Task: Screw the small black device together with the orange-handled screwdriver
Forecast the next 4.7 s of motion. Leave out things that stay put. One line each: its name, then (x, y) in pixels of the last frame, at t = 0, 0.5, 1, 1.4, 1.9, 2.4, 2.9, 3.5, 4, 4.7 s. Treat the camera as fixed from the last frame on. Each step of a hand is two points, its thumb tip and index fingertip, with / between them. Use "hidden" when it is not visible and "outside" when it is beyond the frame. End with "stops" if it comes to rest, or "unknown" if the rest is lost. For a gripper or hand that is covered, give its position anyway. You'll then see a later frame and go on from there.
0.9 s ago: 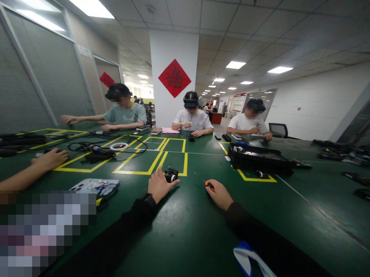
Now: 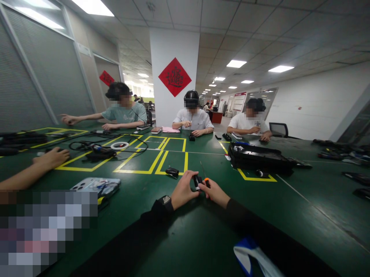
small black device: (196, 183) (197, 183) (186, 176) (186, 176) (184, 178) (186, 179) (185, 178) (183, 177) (184, 180) (183, 180)
left hand: (199, 191)/(200, 173) (199, 180)/(202, 181) (185, 169)/(190, 171) (185, 170)/(191, 173) (188, 175)/(190, 178) (190, 177)/(191, 177) (189, 177)/(190, 176) (186, 175)/(188, 172) (183, 172)/(188, 174) (183, 172)/(189, 174)
right hand: (200, 184)/(203, 187) (199, 187)/(203, 187) (203, 185)/(199, 188) (203, 186)/(200, 189) (205, 185)/(203, 187) (204, 189)/(202, 190) (205, 189)/(202, 187) (205, 185)/(201, 190) (204, 189)/(205, 185) (208, 186)/(207, 184)

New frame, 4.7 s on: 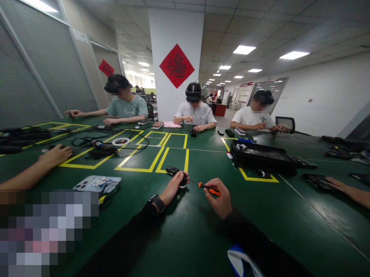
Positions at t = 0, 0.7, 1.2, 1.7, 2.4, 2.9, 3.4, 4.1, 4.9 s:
left hand: (183, 173)/(188, 174) (186, 178)/(188, 173) (187, 185)/(188, 178) (187, 184)/(189, 178) (188, 185)/(188, 178) (187, 183)/(188, 177) (189, 180)/(189, 179) (189, 182)/(189, 180) (188, 183)/(188, 180)

